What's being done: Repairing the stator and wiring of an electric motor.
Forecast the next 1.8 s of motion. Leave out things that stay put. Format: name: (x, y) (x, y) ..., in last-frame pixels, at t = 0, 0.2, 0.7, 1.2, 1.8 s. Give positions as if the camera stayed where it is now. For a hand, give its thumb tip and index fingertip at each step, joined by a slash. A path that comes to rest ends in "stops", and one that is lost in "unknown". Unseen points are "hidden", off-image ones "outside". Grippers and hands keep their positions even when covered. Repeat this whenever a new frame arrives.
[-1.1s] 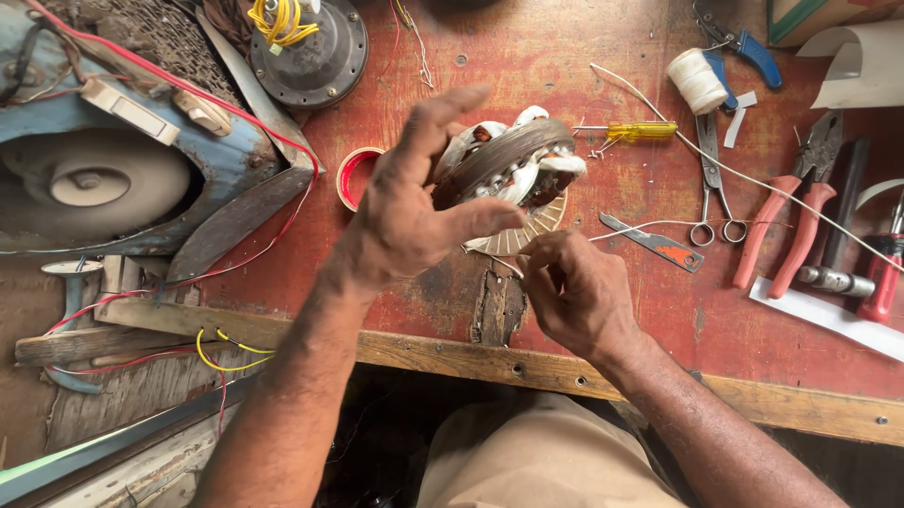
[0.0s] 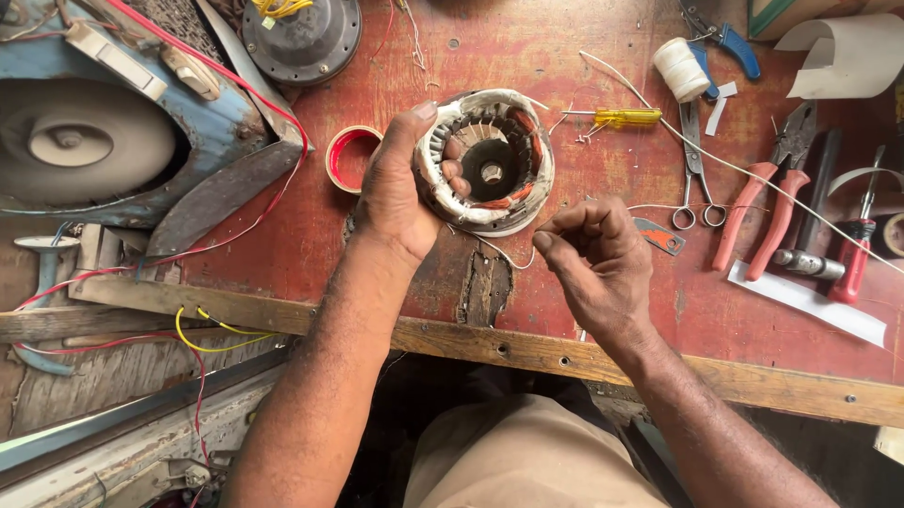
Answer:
left hand: (427, 108)/(442, 120) (425, 106)/(439, 123) (427, 117)/(438, 129) (429, 127)/(435, 135) (430, 137)/(436, 133)
right hand: (543, 239)/(564, 228) (537, 243)/(557, 233) (502, 230)/(522, 223) (503, 240)/(525, 242) (507, 239)/(536, 236)

